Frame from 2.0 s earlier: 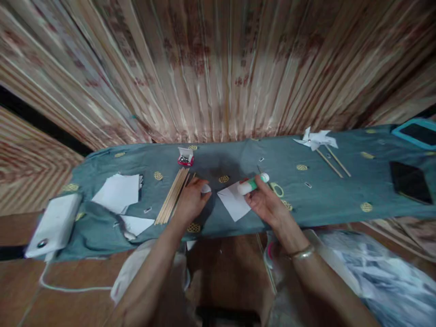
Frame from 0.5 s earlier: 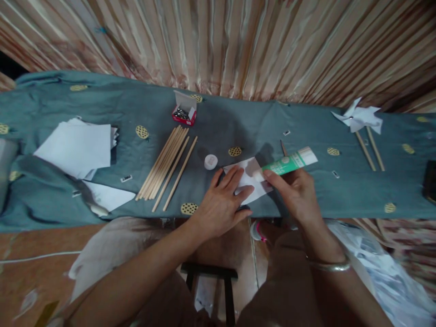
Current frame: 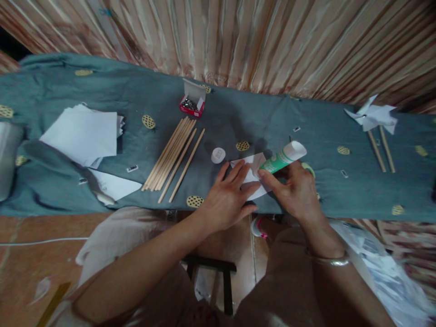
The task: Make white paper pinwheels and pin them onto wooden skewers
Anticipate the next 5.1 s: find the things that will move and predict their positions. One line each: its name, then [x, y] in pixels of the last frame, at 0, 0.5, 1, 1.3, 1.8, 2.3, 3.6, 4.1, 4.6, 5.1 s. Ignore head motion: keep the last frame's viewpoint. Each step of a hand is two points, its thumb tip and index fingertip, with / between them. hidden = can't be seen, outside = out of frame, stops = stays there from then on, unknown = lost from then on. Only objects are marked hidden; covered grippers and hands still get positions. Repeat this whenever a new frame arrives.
green and white glue stick: [280, 160] [270, 160] [269, 160] [269, 161] [266, 163] [271, 166] [277, 169] [275, 166] [274, 162] [270, 166]
right hand: [259, 171]/[270, 169] [254, 171]/[263, 167] [253, 171]/[263, 168] [253, 171]/[263, 167] [251, 174]/[261, 170] [253, 179]/[264, 175] [262, 180]/[266, 172] [259, 177]/[266, 171] [257, 176]/[265, 169] [256, 178]/[263, 175]

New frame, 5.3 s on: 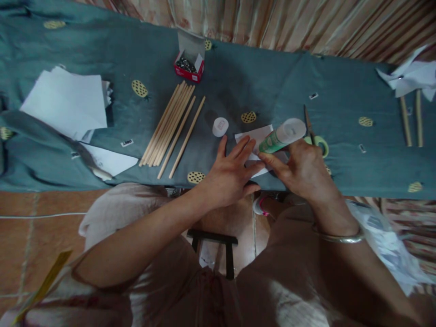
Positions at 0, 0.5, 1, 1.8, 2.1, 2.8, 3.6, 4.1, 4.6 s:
green and white glue stick: [278, 139] [282, 140] [347, 116] [306, 126] [288, 123] [279, 124] [252, 128] [223, 110] [226, 110]
white glue stick cap: [220, 127] [220, 127] [220, 127] [228, 126] [240, 127] [239, 129] [223, 136] [214, 127] [205, 119]
left hand: [255, 187]/[262, 165] [254, 188]/[263, 163] [258, 187]/[262, 165] [232, 132]/[230, 119] [250, 137]/[238, 125] [248, 137]/[237, 124] [241, 140]/[239, 127] [218, 123]/[219, 106] [247, 162]/[249, 160]
right hand: [261, 154]/[269, 153] [265, 154]/[274, 155] [308, 123]/[310, 129] [313, 108]/[300, 121] [294, 114]/[294, 121] [288, 116]/[280, 123] [261, 123]/[254, 127] [276, 140]/[270, 139] [278, 159]/[265, 154]

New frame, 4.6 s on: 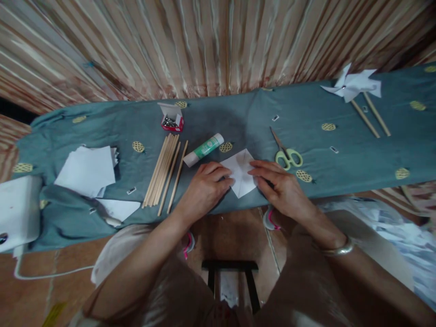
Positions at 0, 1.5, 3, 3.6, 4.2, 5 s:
left hand: [232, 186]/[234, 184] [240, 194]/[246, 189] [242, 195]/[247, 192] [242, 195]/[246, 192] [242, 196]/[245, 193] [229, 185]/[235, 183]
right hand: [257, 179]/[246, 176] [249, 189]/[248, 189] [251, 186]/[245, 185] [251, 192]/[238, 189] [259, 178]/[249, 165] [262, 181]/[253, 171]

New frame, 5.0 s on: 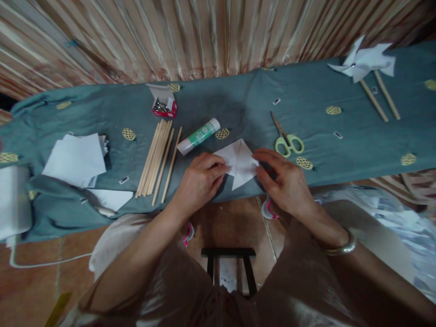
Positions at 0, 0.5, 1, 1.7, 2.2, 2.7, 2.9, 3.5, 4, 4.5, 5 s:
left hand: [225, 173]/[232, 171] [230, 174]/[232, 172] [231, 175]/[235, 174] [232, 172]/[234, 173] [233, 174]/[236, 175] [230, 175]/[235, 176] [230, 175]/[235, 175] [230, 176]/[234, 177] [233, 180]/[236, 176] stops
right hand: [259, 168]/[251, 158] [258, 173]/[249, 166] [254, 179]/[243, 175] [252, 182]/[239, 176] [253, 184]/[239, 179] [252, 184]/[240, 179] [251, 184]/[239, 177] [252, 183]/[235, 174] [248, 181]/[233, 176] [249, 171]/[236, 172] [247, 177]/[234, 175]

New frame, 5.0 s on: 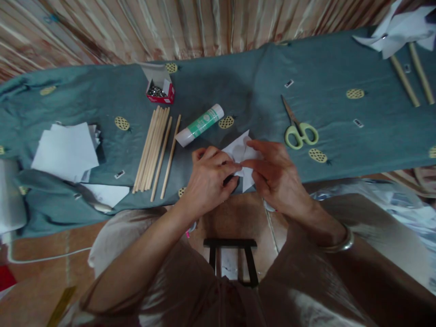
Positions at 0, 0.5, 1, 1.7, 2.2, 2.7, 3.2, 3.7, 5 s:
left hand: [236, 176]/[242, 170] [238, 176]/[242, 171] [226, 169]/[235, 165] [241, 177]/[239, 156] [246, 177]/[245, 178] [240, 176]/[240, 179] [237, 184]/[241, 182] [238, 185]/[242, 182] [238, 186]/[246, 180]
right hand: [253, 171]/[239, 169] [263, 157]/[252, 142] [261, 156]/[252, 144] [262, 160]/[252, 149] [264, 163]/[253, 154] [265, 174]/[253, 167] [256, 170]/[250, 172] [247, 166]/[243, 169] [244, 165]/[241, 167]

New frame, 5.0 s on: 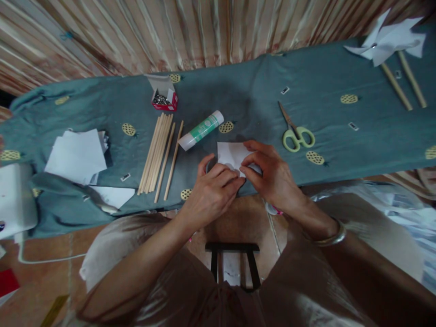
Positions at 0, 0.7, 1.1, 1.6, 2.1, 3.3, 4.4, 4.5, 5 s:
left hand: [238, 187]/[246, 182] [239, 185]/[247, 182] [240, 184]/[247, 180] [239, 185]/[246, 183] [244, 181]/[243, 180] [241, 183]/[239, 176] [241, 188]/[239, 188] [242, 187]/[240, 186] [242, 188]/[243, 185]
right hand: [244, 167]/[241, 169] [246, 166]/[243, 170] [245, 167]/[241, 170] [246, 173]/[235, 175] [244, 173]/[233, 171] [258, 163]/[259, 147] [252, 178]/[249, 179] [251, 176]/[248, 178] [249, 172]/[246, 175]

